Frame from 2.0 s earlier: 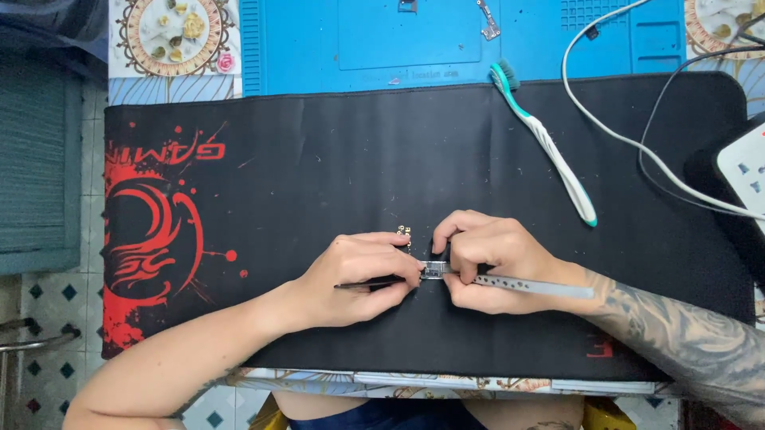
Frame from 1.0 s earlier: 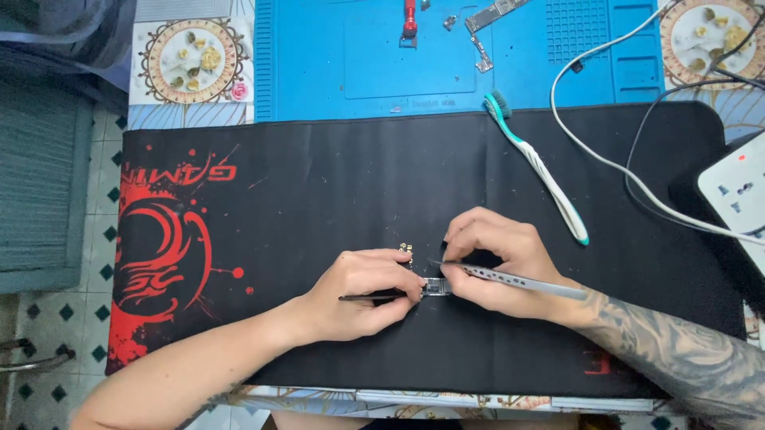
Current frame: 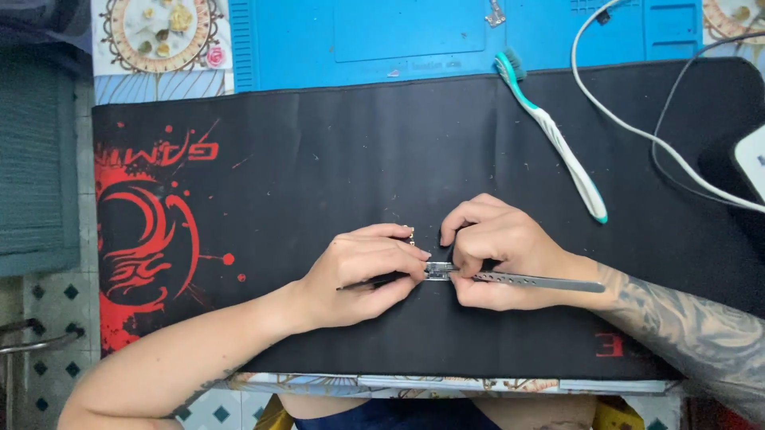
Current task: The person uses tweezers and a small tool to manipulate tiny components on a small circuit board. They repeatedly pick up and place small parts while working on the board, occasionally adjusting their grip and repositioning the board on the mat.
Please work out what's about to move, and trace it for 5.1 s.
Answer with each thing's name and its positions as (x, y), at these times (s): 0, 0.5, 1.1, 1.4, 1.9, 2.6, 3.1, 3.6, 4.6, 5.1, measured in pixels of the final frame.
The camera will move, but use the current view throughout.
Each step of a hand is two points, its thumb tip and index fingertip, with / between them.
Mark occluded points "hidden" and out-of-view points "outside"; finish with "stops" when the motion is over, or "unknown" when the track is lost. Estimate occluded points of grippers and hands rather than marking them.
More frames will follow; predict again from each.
silver perforated tweezers: (524, 281) (527, 283) (526, 284) (525, 285) (527, 292) (527, 292) (525, 294) (524, 294) (527, 296) (526, 300)

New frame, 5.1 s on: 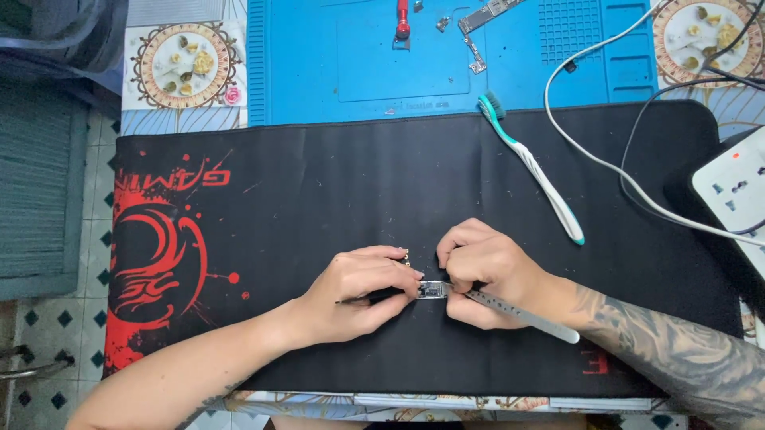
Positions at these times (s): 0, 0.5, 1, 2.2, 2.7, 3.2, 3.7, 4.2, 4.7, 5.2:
silver perforated tweezers: (509, 311) (494, 279) (501, 256) (518, 302) stops
right hand: (451, 284)/(468, 299) (444, 269)/(437, 269) (450, 235)/(458, 234) (446, 285)/(464, 300) stops

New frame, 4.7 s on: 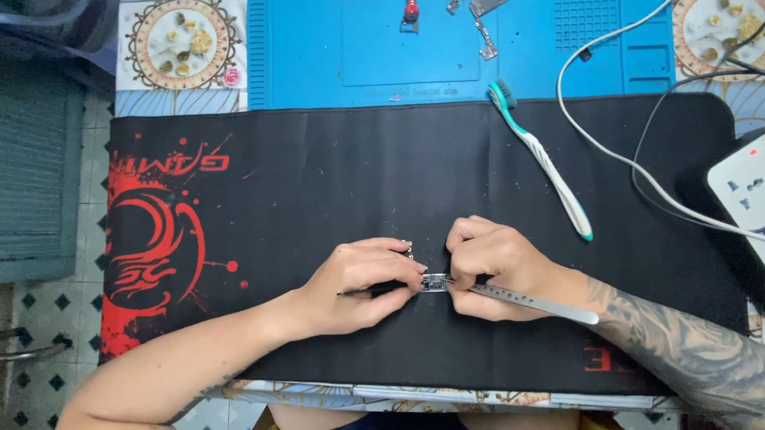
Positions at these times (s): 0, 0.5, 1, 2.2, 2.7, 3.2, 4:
silver perforated tweezers: (519, 299) (518, 300) (520, 302) (532, 284) (515, 263) (502, 262) (513, 273)
thin dark metal tool: (374, 289) (374, 290) (372, 289) (375, 290) (369, 299) (363, 308) (382, 283)
left hand: (412, 287)/(421, 292) (411, 286)/(421, 291) (409, 284)/(420, 289) (413, 286)/(424, 288) outside (411, 293)/(428, 303) (421, 274)/(424, 279)
right hand: (453, 277)/(470, 295) (455, 279)/(471, 295) (451, 277)/(473, 293) (458, 271)/(476, 285) (445, 259)/(455, 262) (445, 251)/(443, 248) (444, 272)/(479, 275)

